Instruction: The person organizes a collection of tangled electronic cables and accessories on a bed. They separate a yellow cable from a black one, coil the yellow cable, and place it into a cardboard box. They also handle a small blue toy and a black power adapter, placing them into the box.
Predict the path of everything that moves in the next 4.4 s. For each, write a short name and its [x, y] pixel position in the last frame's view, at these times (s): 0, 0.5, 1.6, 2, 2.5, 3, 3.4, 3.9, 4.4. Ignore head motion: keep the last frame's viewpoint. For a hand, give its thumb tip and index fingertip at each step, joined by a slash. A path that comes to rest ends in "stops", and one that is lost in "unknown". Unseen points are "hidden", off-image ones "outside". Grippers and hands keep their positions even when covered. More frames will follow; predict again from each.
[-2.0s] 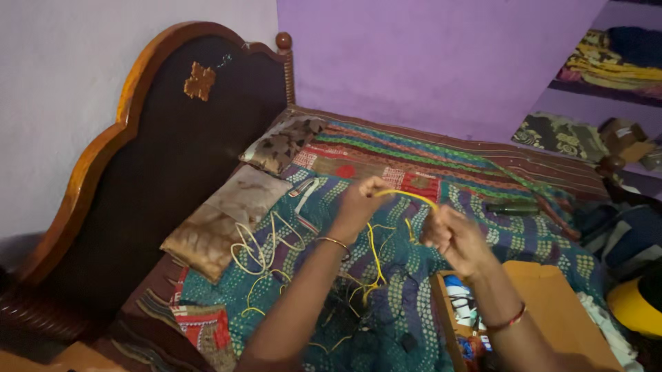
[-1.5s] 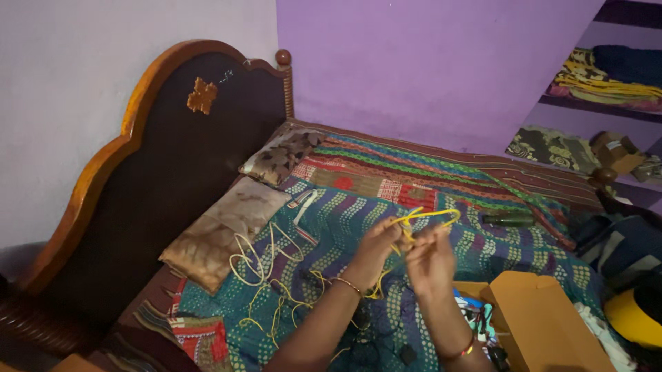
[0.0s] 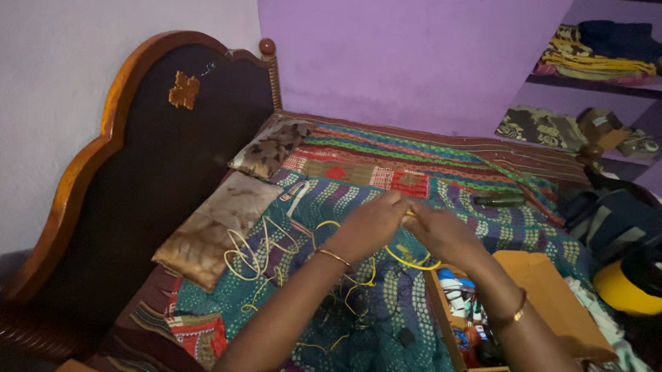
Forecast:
yellow cable: [412, 253] [418, 202] [417, 219] [419, 245] [414, 250] [414, 250] [402, 265] [417, 234] [369, 278]
left hand: [399, 220]/[405, 211] [413, 228]/[398, 216] [405, 227]/[389, 206] [386, 281]/[385, 285] [399, 241]/[395, 252] [375, 274]/[376, 284] [381, 252]/[382, 263] [377, 263]/[392, 282] [406, 283]/[404, 307]
right hand: [409, 214]/[412, 194] [446, 198]/[434, 205] [428, 209]/[418, 214] [447, 217]/[441, 224] [419, 239]/[403, 243] [440, 227]/[433, 231] [403, 254]/[394, 253] [439, 213]/[434, 214] [384, 285]/[375, 276]

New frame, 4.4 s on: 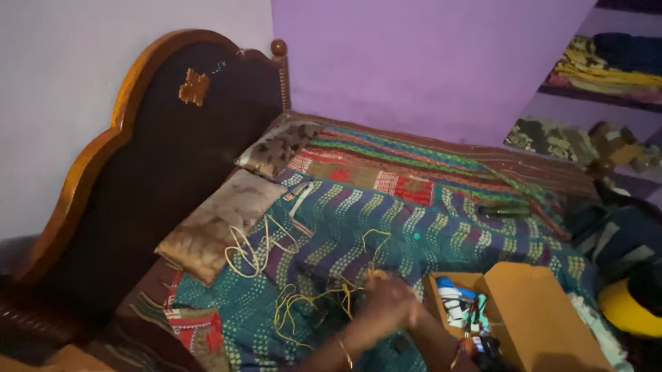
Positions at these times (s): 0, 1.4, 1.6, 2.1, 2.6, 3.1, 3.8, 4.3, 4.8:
yellow cable: [373, 276] [392, 296] [393, 279] [392, 268] [382, 267] [307, 236] [359, 263] [364, 264] [370, 255]
left hand: [411, 285]/[407, 308] [382, 278]/[387, 279] [381, 254]/[402, 266] [398, 253]/[400, 256] [379, 246]/[388, 252] [279, 213]/[290, 220] [366, 244]/[367, 249] [354, 234]/[363, 244] [356, 229]/[362, 236]
right hand: [388, 283]/[380, 274] [421, 284]/[409, 291] [414, 256]/[411, 264] [409, 240]/[409, 254] [394, 237]/[382, 243] [369, 310]/[364, 306] [367, 226]/[368, 223] [373, 228]/[366, 243] [380, 232]/[364, 230]

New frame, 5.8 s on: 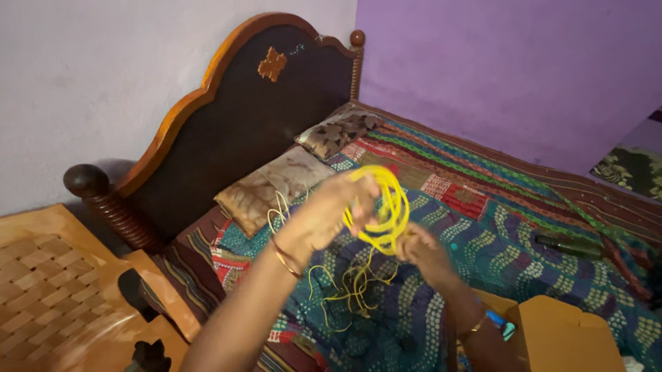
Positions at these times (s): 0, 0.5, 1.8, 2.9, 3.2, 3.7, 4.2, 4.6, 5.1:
yellow cable: [380, 209] [249, 138] [315, 192] [386, 247] [391, 248] [305, 170] [373, 239] [387, 234] [291, 153]
left hand: [368, 189]/[373, 199] [224, 119]/[234, 133] [303, 171]/[307, 180] [392, 231]/[395, 234] [394, 248]/[406, 251] [286, 165]/[295, 172] [384, 232]/[381, 245] [377, 227]/[382, 238] [268, 123]/[281, 144]
right hand: [398, 242]/[389, 232] [453, 215]/[449, 221] [395, 268]/[396, 267] [399, 243]/[389, 244] [406, 238]/[395, 245] [408, 277]/[399, 278] [398, 251]/[400, 244] [410, 228]/[410, 226] [421, 272]/[421, 275]

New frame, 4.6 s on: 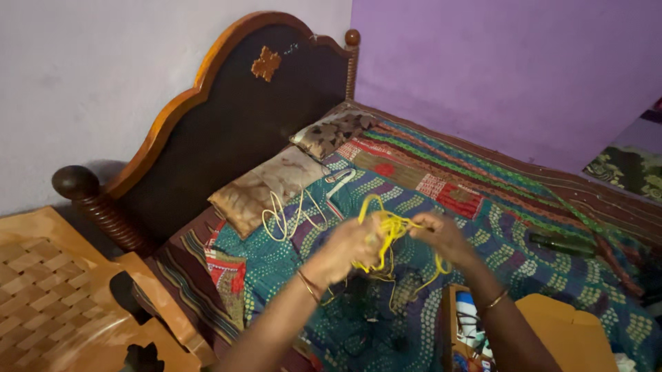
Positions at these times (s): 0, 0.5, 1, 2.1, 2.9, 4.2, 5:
yellow cable: [385, 236] [289, 153] [320, 206] [333, 188] [373, 214] [377, 250] [393, 242]
left hand: [376, 229]/[380, 240] [267, 123]/[280, 145] [320, 176]/[326, 191] [322, 153]/[335, 171] [368, 174]/[373, 193] [386, 225]/[395, 243] [392, 215]/[393, 222]
right hand: [408, 230]/[407, 228] [417, 273]/[417, 276] [425, 207]/[423, 214] [408, 250]/[404, 248] [411, 259]/[404, 252] [379, 253]/[389, 239] [415, 238]/[399, 232]

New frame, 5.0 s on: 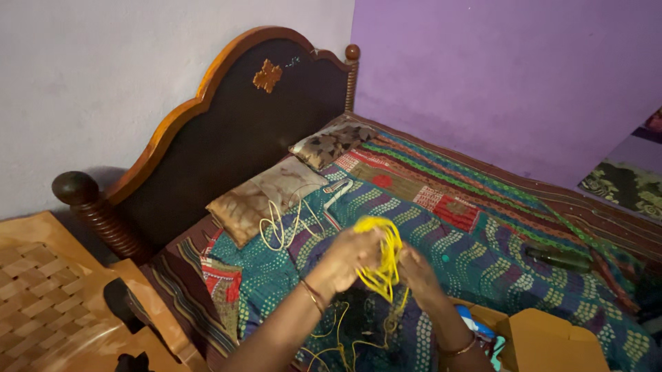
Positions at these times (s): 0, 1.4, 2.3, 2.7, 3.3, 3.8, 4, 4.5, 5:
yellow cable: [382, 256] [390, 288] [330, 207] [320, 219] [299, 214] [382, 268] [388, 277] [352, 205] [271, 188]
left hand: [379, 230]/[380, 236] [391, 266]/[403, 271] [310, 189]/[315, 202] [292, 193]/[301, 203] [276, 196]/[285, 203] [374, 232]/[394, 254] [394, 256]/[401, 266] [334, 170]/[346, 187] [240, 171]/[258, 176]
right hand: [405, 252]/[390, 245] [414, 264]/[372, 250] [393, 271]/[383, 278] [397, 280]/[393, 287] [399, 271]/[397, 272] [382, 251]/[386, 244] [394, 248]/[407, 240] [399, 279]/[396, 283] [410, 295]/[403, 295]

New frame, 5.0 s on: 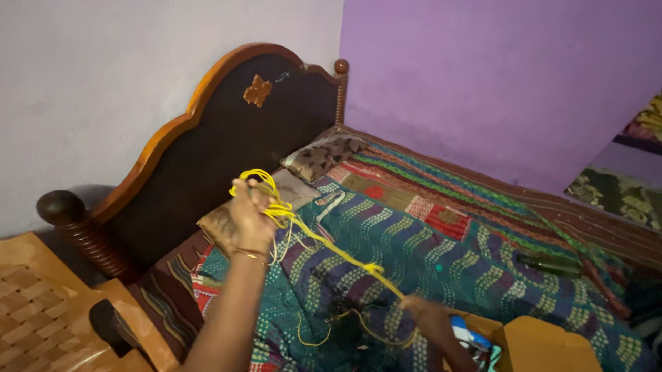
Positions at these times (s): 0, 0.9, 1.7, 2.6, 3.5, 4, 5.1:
yellow cable: [266, 198] [379, 276] [361, 242] [358, 251] [391, 260] [368, 236] [393, 293]
left hand: [235, 182]/[253, 187] [392, 275]/[394, 273] [385, 240]/[365, 239] [355, 222]/[366, 232] [379, 232]/[398, 249] [350, 215]/[362, 219] [395, 289]/[397, 279]
right hand: [408, 302]/[402, 302] [403, 250]/[403, 248] [397, 264]/[400, 257] [423, 282]/[420, 293] [397, 237]/[400, 241] [415, 295]/[415, 301] [421, 234]/[427, 229]

